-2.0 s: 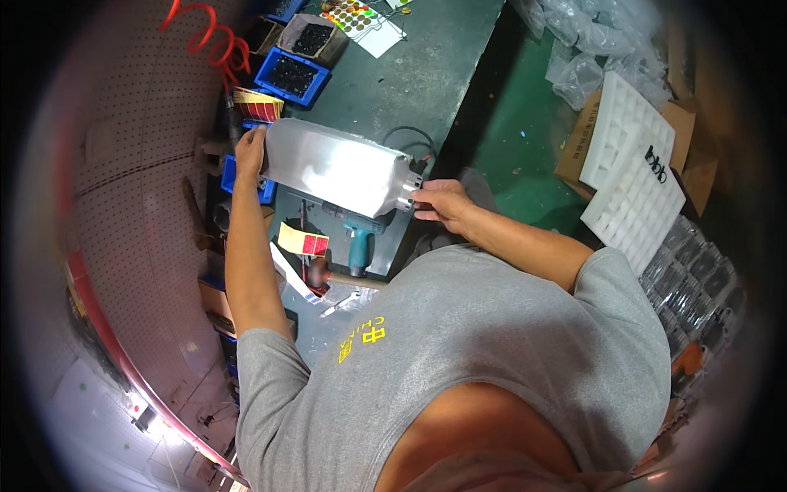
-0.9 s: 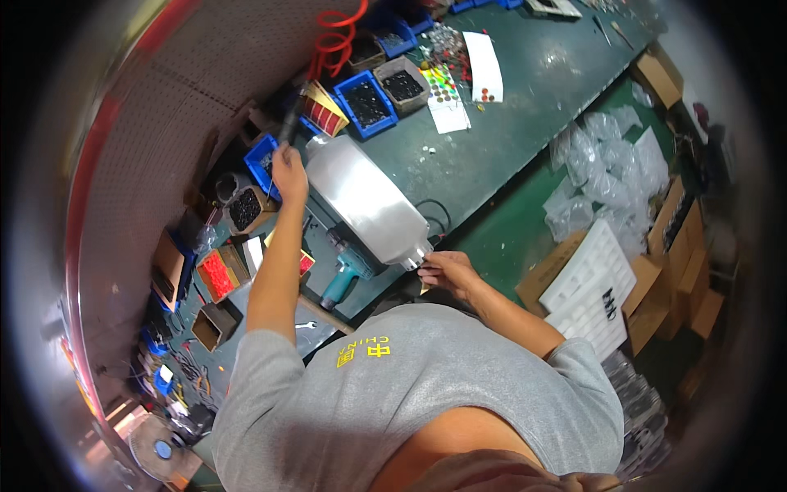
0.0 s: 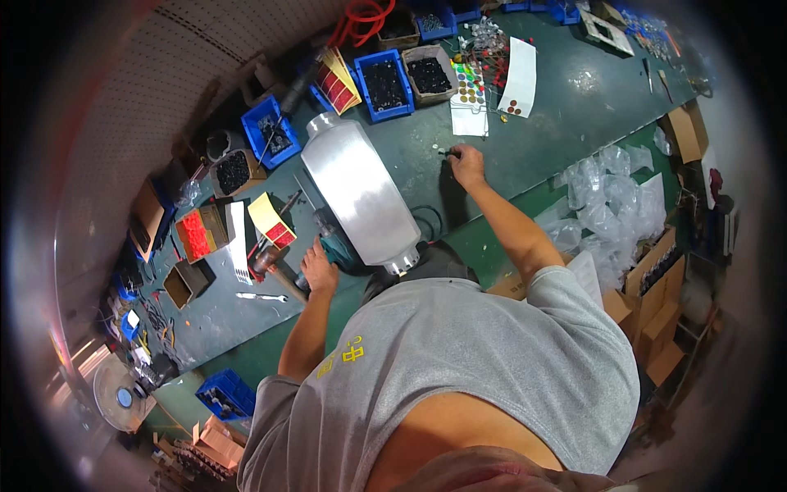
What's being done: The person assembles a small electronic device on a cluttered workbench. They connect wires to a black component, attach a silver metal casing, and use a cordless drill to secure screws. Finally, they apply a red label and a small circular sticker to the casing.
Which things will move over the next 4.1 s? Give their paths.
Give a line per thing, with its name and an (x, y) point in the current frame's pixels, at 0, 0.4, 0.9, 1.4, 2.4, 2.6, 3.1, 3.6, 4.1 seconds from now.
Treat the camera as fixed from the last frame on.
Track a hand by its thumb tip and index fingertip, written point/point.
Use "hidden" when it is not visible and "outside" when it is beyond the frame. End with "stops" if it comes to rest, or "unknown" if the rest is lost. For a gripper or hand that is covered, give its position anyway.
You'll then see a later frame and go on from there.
teal cordless drill: (334, 245) (330, 251) (308, 362) (323, 385) (308, 362) (309, 358) (320, 327) (340, 305) (339, 310)
small black screw: hidden (444, 157) (413, 259) (395, 288) (367, 272) (369, 270) hidden hidden hidden
left hand: (332, 266)/(315, 237) (322, 270)/(309, 247) (325, 347)/(315, 335) (340, 371)/(335, 358) (324, 345)/(321, 340) (325, 342)/(322, 340) (326, 325)/(315, 297) (336, 308)/(329, 280) (345, 317)/(333, 292)
right hand: (450, 156)/(454, 151) (442, 160)/(446, 155) (419, 258)/(415, 254) (403, 285)/(398, 284) (403, 259)/(398, 260) (404, 252)/(400, 252) (404, 248)/(399, 247) stops

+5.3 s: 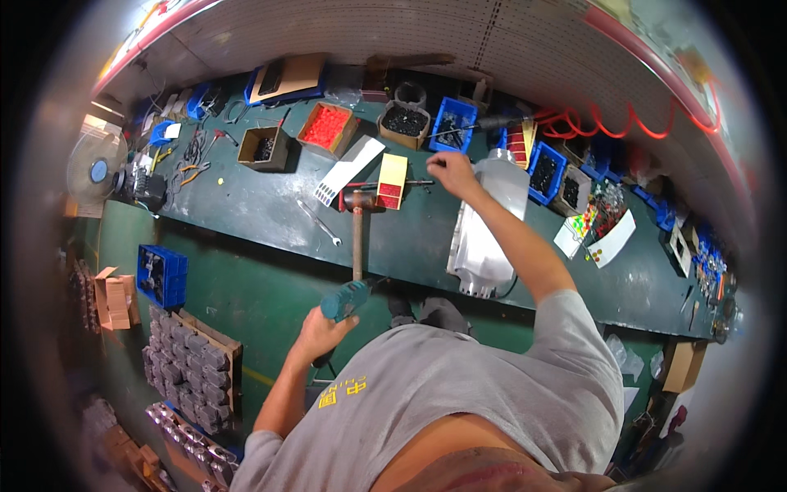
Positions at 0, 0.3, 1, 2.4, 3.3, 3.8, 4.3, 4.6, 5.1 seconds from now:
teal cordless drill: (347, 301) (345, 314) (346, 309) (421, 251) (504, 142) (542, 143) (535, 142) (534, 140) (542, 129)
small black screw: hidden hidden hidden (534, 226) (523, 181) (509, 176) hidden hidden hidden
left hand: (354, 321)/(351, 302) (359, 329)/(355, 309) (361, 327)/(356, 305) (438, 275)/(437, 261) (513, 169)/(498, 166) (538, 161)/(533, 148) (532, 161)/(529, 149) (533, 161)/(528, 148) (530, 158)/(524, 139)
right hand: (430, 168)/(430, 164) (411, 132)/(410, 129) (406, 125)/(407, 126) (541, 231)/(536, 224) (525, 186)/(520, 179) (512, 175)/(505, 170) (488, 158)/(487, 161) (490, 157)/(495, 163) (486, 155)/(486, 158)

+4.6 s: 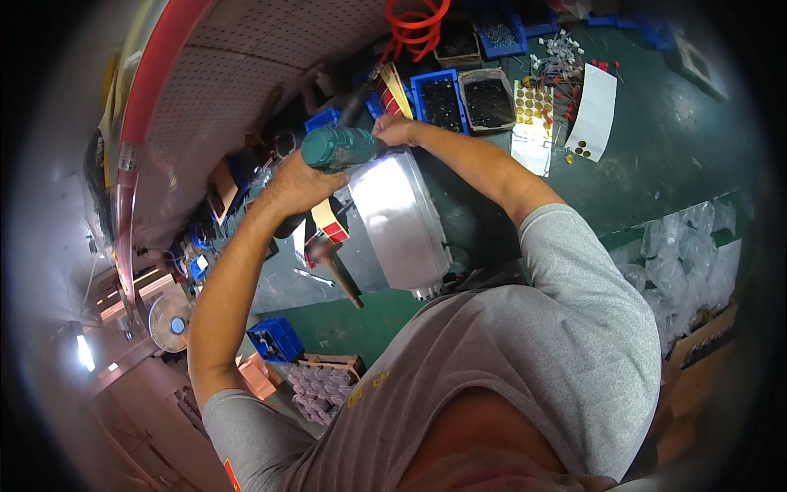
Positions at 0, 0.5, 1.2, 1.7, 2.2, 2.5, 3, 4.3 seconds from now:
teal cordless drill: (337, 149) (323, 140) (310, 317) (315, 316) (297, 305) (297, 306) (340, 319) (388, 306)
small black screw: hidden hidden hidden (314, 158) (313, 188) (370, 231) (447, 264) (447, 258)
left hand: (345, 179)/(343, 158) (331, 189)/(323, 164) (324, 318)/(321, 310) (325, 320)/(322, 313) (310, 310)/(307, 302) (314, 317)/(312, 305) (357, 334)/(357, 318) (383, 328)/(388, 306)
right hand: (371, 147)/(381, 146) (375, 139)/(381, 138) (317, 167)/(317, 163) (316, 160)/(316, 156) (314, 190)/(316, 189) (371, 239)/(374, 233) (448, 272)/(448, 264) (448, 268)/(446, 256)

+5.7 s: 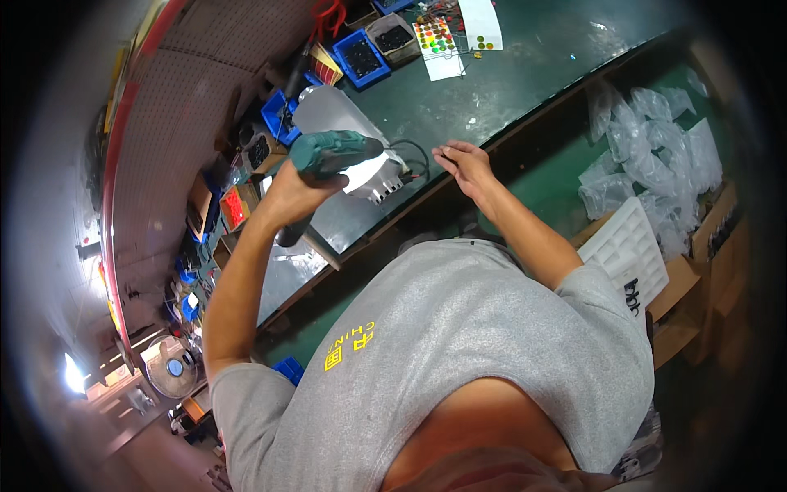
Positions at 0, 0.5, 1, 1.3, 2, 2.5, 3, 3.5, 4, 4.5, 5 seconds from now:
silver metal casing: (347, 138) (347, 138) (347, 138) (347, 138) (374, 137) (364, 138) (357, 139) (347, 140) (347, 140) stops
teal cordless drill: (328, 154) (327, 194) (305, 197) (273, 193) (245, 186) (231, 156) (252, 95) (249, 93) (246, 93) (285, 164) (346, 206)
small black screw: (440, 151) (437, 129) (405, 115) (371, 113) (282, 131) hidden hidden hidden hidden hidden hidden
left hand: (346, 184)/(341, 160) (354, 208)/(348, 200) (329, 214)/(324, 198) (298, 201)/(301, 196) (264, 188)/(269, 192) (246, 167)/(245, 154) (250, 123)/(257, 107) (251, 121)/(255, 103) (255, 117)/(254, 104) (294, 182)/(281, 168) (318, 200)/(300, 194)
right hand: (445, 150)/(446, 143) (443, 124)/(447, 119) (407, 107)/(415, 103) (372, 103)/(379, 97) (411, 195)/(425, 184) (397, 200)/(415, 192) (397, 201)/(412, 194) (396, 201)/(410, 193) (403, 194)/(416, 189) (454, 161)/(461, 169) (455, 118)/(458, 123)

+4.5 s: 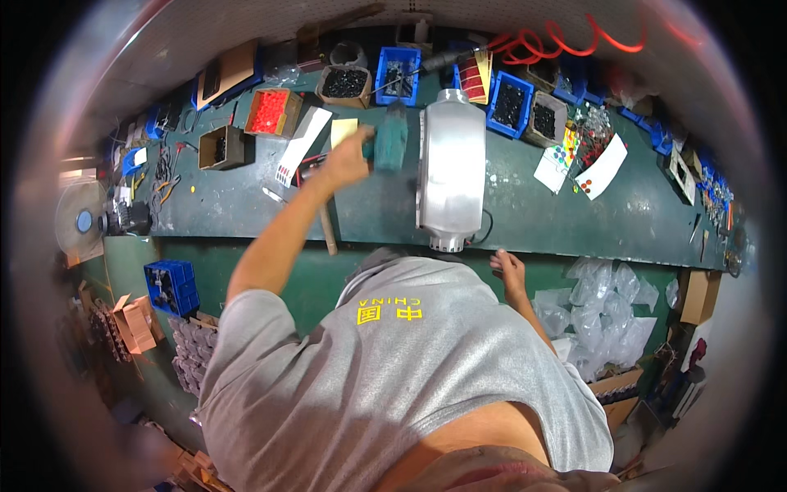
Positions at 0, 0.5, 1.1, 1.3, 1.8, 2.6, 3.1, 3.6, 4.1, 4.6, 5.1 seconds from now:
teal cordless drill: (390, 140) (392, 211) stops
yellow backing sheet of red labels: (344, 137) (345, 146) (362, 131) (384, 143) (401, 164) (429, 160) (431, 167) (427, 174) (373, 141) (367, 149) (367, 149)
red label: hidden (347, 167) (387, 147) (414, 153) (422, 138) (437, 140) (442, 146) (446, 146) (471, 140) (452, 143) (455, 142)
left hand: (376, 158)/(374, 132) (363, 176)/(349, 155) (361, 135)/(362, 132) (369, 146)/(373, 142) (399, 168)/(402, 162) (431, 162)/(434, 152) (438, 159)/(439, 152) (441, 162)/(441, 152) (360, 138)/(355, 128) (430, 134)/(452, 145) (438, 134)/(446, 143)
right hand: (501, 250)/(495, 254) (531, 226)/(528, 227) (443, 170)/(446, 165) (411, 146)/(417, 139) (427, 153)/(437, 128) (441, 160)/(445, 140) (446, 155)/(446, 145) (449, 152)/(445, 149) (489, 146)/(484, 147) (452, 162)/(458, 149) (473, 146)/(478, 141)

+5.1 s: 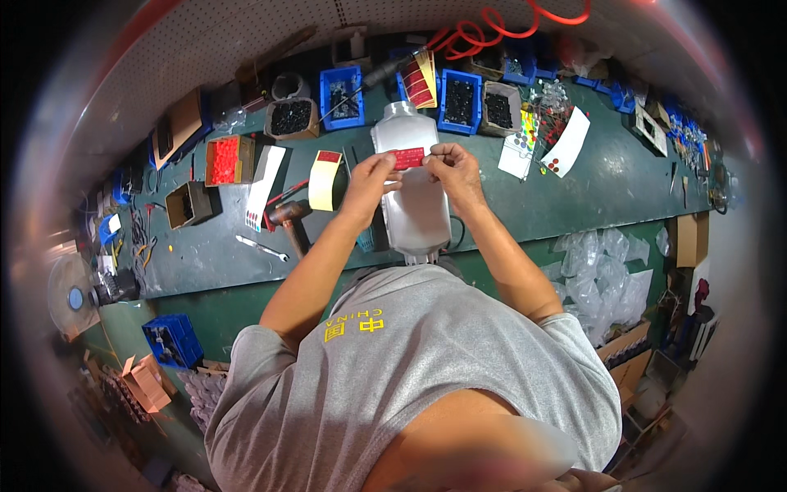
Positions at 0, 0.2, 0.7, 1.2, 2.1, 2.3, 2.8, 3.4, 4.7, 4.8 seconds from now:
red label: (407, 159) (408, 153) (405, 137) (406, 133) stops
left hand: (388, 155)/(399, 161) (391, 159)/(392, 166) (393, 141)/(385, 147) (395, 138)/(387, 144) (396, 137)/(389, 145) (395, 137)/(387, 145) (394, 137)/(387, 144) (394, 139)/(387, 144) (399, 149)/(395, 124) (412, 152)/(409, 125)
right hand: (425, 159)/(431, 152) (426, 154)/(432, 149) (422, 136)/(430, 133) (423, 133)/(432, 129) (422, 132)/(433, 128) (420, 132)/(431, 126) (417, 130)/(428, 121) (424, 133)/(433, 126) (453, 148)/(461, 148) (459, 161)/(467, 160)

